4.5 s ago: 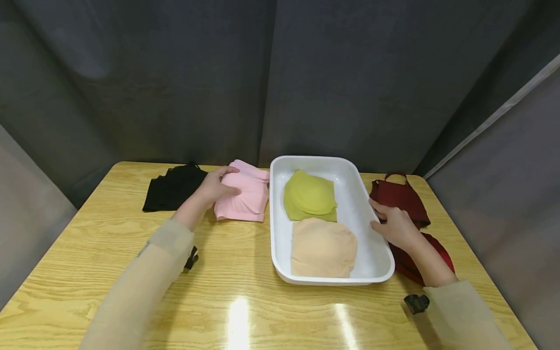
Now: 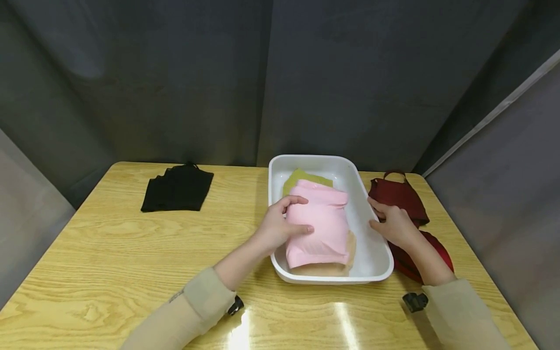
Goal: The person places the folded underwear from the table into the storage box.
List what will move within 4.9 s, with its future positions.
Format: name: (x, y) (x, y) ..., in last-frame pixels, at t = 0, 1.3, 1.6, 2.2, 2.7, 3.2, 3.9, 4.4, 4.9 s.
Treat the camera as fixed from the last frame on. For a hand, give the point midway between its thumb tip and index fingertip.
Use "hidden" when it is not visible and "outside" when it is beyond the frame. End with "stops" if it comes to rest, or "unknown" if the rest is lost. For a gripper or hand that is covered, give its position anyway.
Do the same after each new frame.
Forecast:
pink folded bra: (318, 225) (327, 241) stops
left hand: (317, 215) (327, 237) (326, 239) (325, 241) (321, 239) (318, 233) (298, 221) (273, 203) (250, 192)

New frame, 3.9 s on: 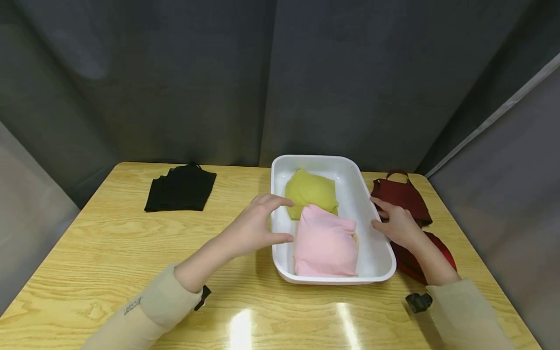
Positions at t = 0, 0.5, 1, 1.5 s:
left hand: (300, 221) (276, 203) (253, 192) (224, 186)

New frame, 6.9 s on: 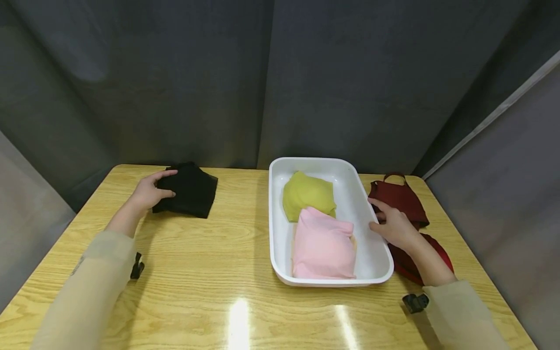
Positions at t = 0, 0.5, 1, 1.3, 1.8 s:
black folded bra: (186, 191) (188, 192) (188, 188) (190, 186) (194, 181)

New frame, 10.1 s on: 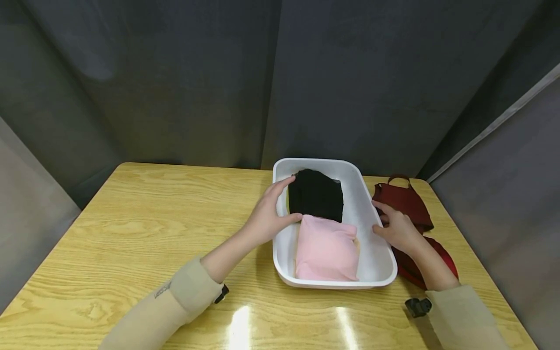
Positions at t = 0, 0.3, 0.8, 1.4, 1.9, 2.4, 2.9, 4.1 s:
left hand: (306, 196) (300, 201) (293, 213) (286, 222) (287, 224) (286, 223) (287, 216) (286, 214)

